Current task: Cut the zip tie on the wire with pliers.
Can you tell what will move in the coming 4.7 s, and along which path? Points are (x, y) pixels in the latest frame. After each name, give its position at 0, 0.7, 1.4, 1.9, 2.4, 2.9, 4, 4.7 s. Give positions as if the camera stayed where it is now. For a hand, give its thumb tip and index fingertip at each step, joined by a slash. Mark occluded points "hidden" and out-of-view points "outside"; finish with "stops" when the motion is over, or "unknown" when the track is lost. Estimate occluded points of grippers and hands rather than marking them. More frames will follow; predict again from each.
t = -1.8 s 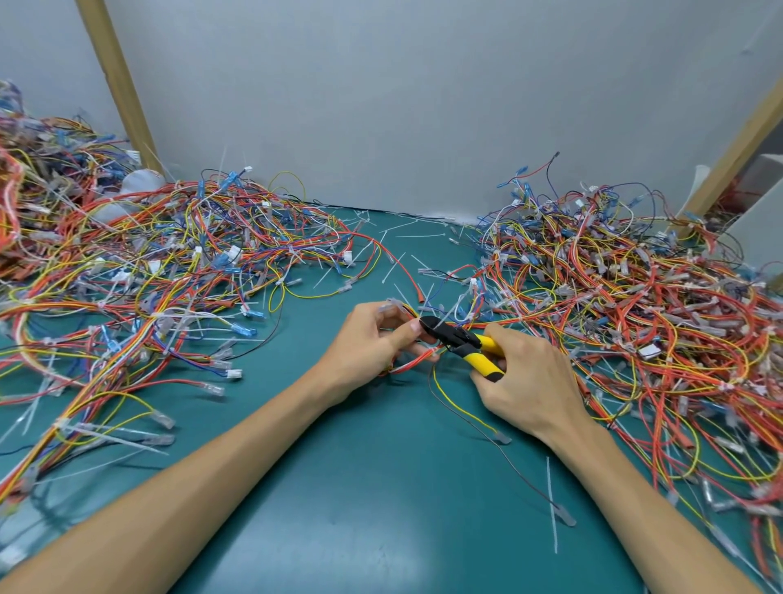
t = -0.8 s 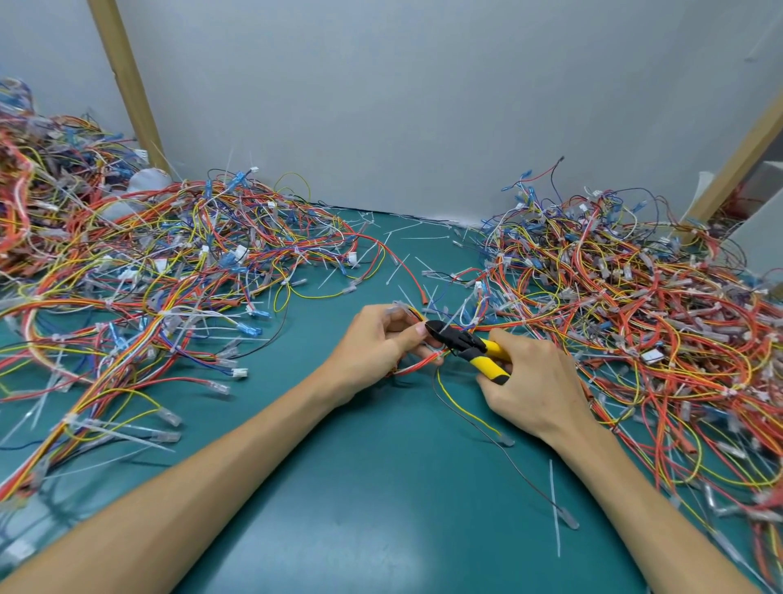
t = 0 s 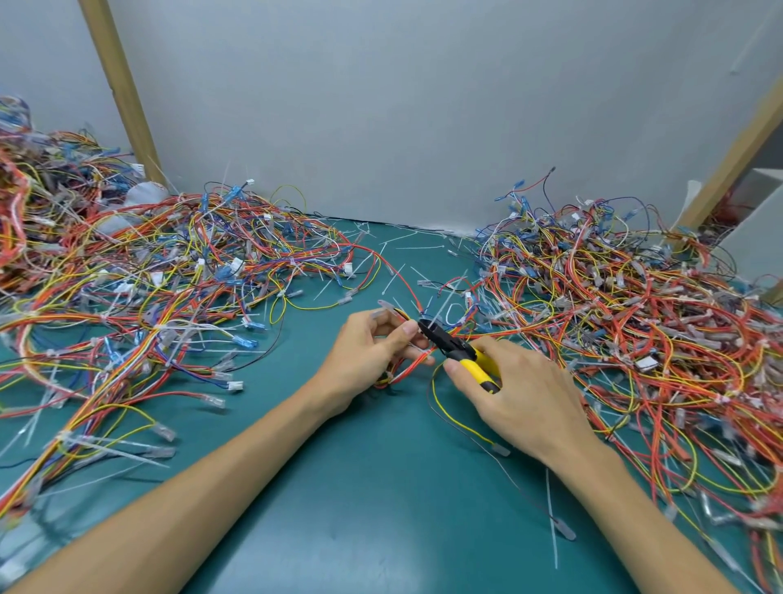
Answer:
yellow and black pliers: (461, 353) (461, 353) (464, 352) (464, 351) (463, 353) (463, 353) (532, 330) (531, 330)
multicolored wire harness: (418, 360) (420, 361) (419, 360) (419, 359) (419, 359) (420, 359) (443, 334) (479, 349)
left hand: (414, 322)/(415, 337) (414, 327)/(415, 341) (415, 324)/(415, 340) (413, 324)/(414, 339) (414, 324)/(416, 339) (414, 326)/(414, 341) (430, 324)/(422, 341) (466, 373)/(474, 355)
right hand: (450, 366)/(469, 363) (453, 358)/(482, 379) (456, 361)/(470, 361) (452, 361)/(475, 363) (454, 363)/(484, 375) (454, 362)/(487, 379) (525, 322)/(493, 323) (480, 358)/(496, 334)

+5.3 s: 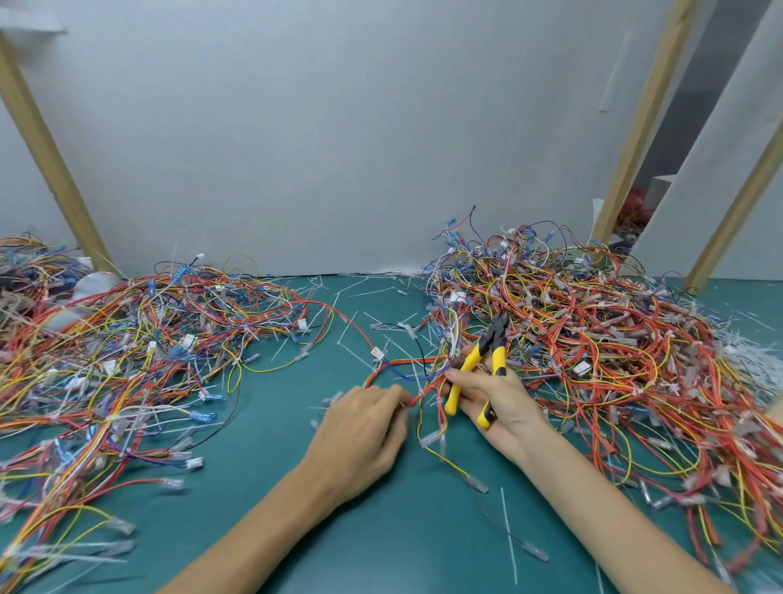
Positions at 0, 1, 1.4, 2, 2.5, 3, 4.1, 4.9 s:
yellow and black pliers: (486, 361) (477, 363) (477, 361) (470, 362) (467, 364) (466, 369) (463, 352) (477, 343)
multicolored wire harness: (425, 386) (412, 380) (410, 376) (408, 372) (401, 375) (391, 374) (361, 334) (380, 358)
left hand: (406, 413)/(409, 408) (390, 410)/(389, 391) (378, 405)/(385, 388) (391, 392)/(392, 380) (392, 392)/(390, 394) (384, 381)/(374, 400) (334, 354)/(350, 358) (381, 377)/(367, 384)
right hand: (443, 377)/(455, 354) (433, 386)/(452, 368) (436, 369)/(446, 358) (436, 361)/(441, 364) (438, 366)/(441, 368) (448, 351)/(438, 376) (448, 354)/(431, 353) (464, 347)/(445, 345)

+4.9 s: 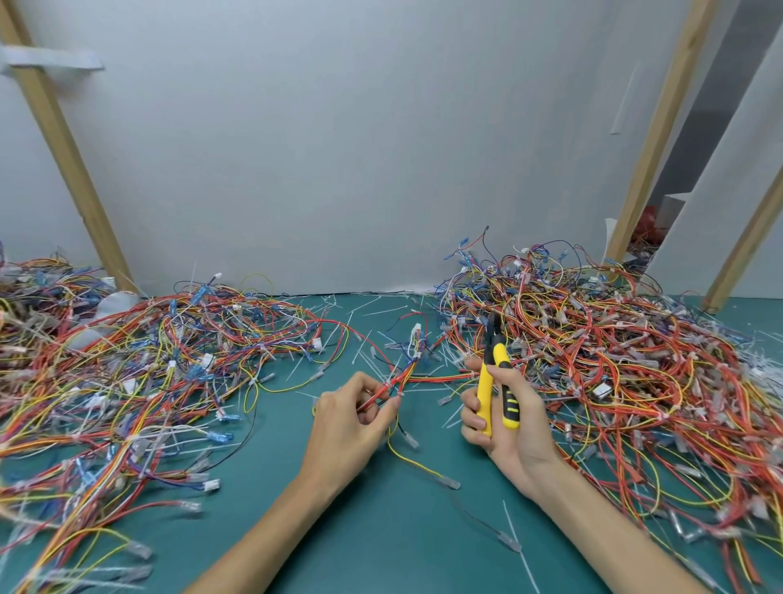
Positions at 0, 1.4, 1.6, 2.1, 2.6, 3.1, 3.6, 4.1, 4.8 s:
yellow and black pliers: (495, 365) (424, 402) (423, 402) (420, 402) (423, 404) (424, 402) (421, 403) (425, 396) (432, 402)
multicolored wire harness: (398, 380) (385, 385) (385, 386) (387, 393) stops
left hand: (399, 399)/(385, 406) (371, 388)/(371, 396) (373, 390)/(371, 399) (380, 397)/(377, 396) (377, 395)/(375, 394) (377, 395)/(375, 396) (378, 395)/(375, 397) (373, 394)/(380, 390) (373, 403)/(376, 401)
right hand: (483, 369)/(463, 367) (432, 456)/(434, 390) (428, 461)/(431, 393) (425, 462)/(426, 393) (433, 454)/(428, 399) (435, 452)/(428, 396) (436, 451)/(428, 394) (441, 429)/(431, 380) (433, 432)/(442, 394)

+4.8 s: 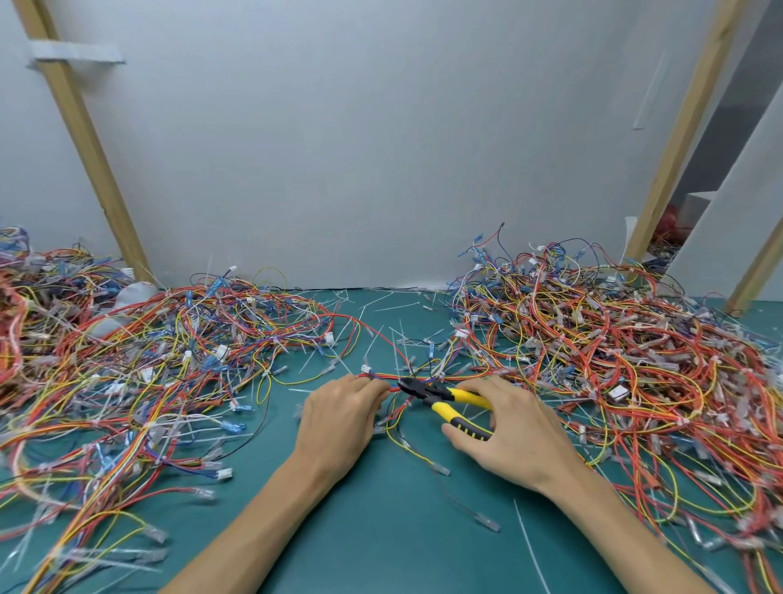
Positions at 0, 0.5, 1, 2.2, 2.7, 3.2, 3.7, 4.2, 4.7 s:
yellow and black pliers: (444, 399) (449, 404) (448, 402) (450, 393) (460, 391) (462, 393) (454, 396) (451, 403) (451, 408)
left hand: (385, 398)/(388, 396) (373, 399)/(386, 393) (367, 406)/(385, 392) (384, 390)/(379, 398) (390, 393)/(386, 400) (389, 393)/(388, 399) (394, 393)/(396, 397) (395, 393)/(398, 394) (400, 394)/(400, 398)
right hand: (445, 429)/(454, 391) (448, 431)/(456, 394) (445, 430)/(453, 399) (462, 430)/(464, 387) (467, 429)/(473, 382) (472, 429)/(476, 382) (466, 431)/(468, 383) (453, 430)/(459, 406) (445, 418)/(463, 417)

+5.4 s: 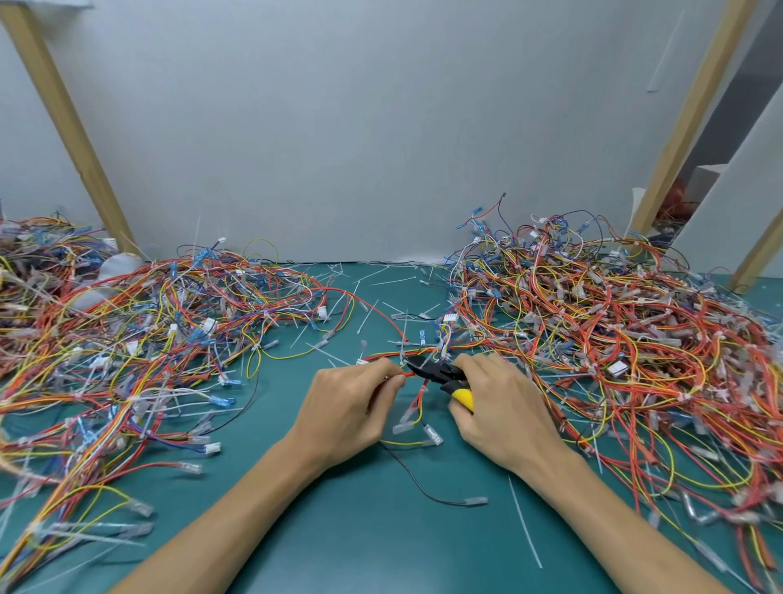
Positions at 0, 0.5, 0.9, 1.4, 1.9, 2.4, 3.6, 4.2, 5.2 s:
yellow and black pliers: (449, 380) (450, 385) (474, 399) (471, 408) (459, 384) (456, 396) (463, 395) (460, 389) (459, 385)
left hand: (399, 375)/(396, 381) (401, 375)/(397, 382) (408, 371)/(406, 368) (430, 377)/(427, 373) (420, 375)/(419, 388) (407, 389)/(400, 409) (414, 388)/(390, 402) (413, 387)/(391, 402) (411, 381)/(390, 402)
right hand: (451, 398)/(456, 376) (442, 391)/(453, 385) (441, 397)/(466, 428) (434, 403)/(460, 434) (451, 395)/(475, 396) (451, 404)/(460, 392) (463, 406)/(461, 381) (466, 406)/(462, 369) (472, 424)/(472, 380)

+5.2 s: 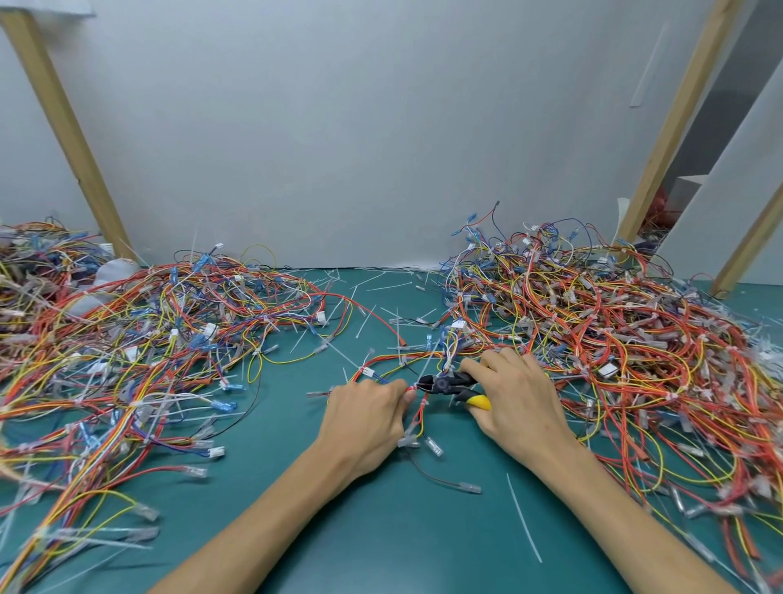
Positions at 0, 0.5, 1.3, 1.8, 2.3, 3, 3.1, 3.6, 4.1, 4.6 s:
yellow and black pliers: (458, 387) (453, 390) (443, 400) (445, 399) (462, 373) (494, 358) (496, 358) (500, 365) (501, 362) (509, 374)
multicolored wire harness: (412, 387) (411, 387) (413, 387) (413, 386) (417, 383) (428, 384) (424, 382) (402, 395) (419, 381) (414, 379)
left hand: (411, 384)/(391, 404) (409, 384)/(391, 405) (409, 394)/(392, 409) (412, 389)/(395, 404) (412, 386)/(392, 400) (429, 404)/(412, 382) (401, 366)/(389, 358) (358, 419)/(355, 400) (394, 374)/(386, 371) (401, 378)/(373, 370)
right hand: (470, 425)/(470, 382) (456, 398)/(452, 369) (445, 406)/(456, 399) (454, 407)/(463, 406) (455, 388)/(474, 376) (471, 350)/(463, 342) (475, 345)/(463, 341) (480, 348)/(459, 371) (503, 338)/(473, 334) (508, 331)/(478, 368)

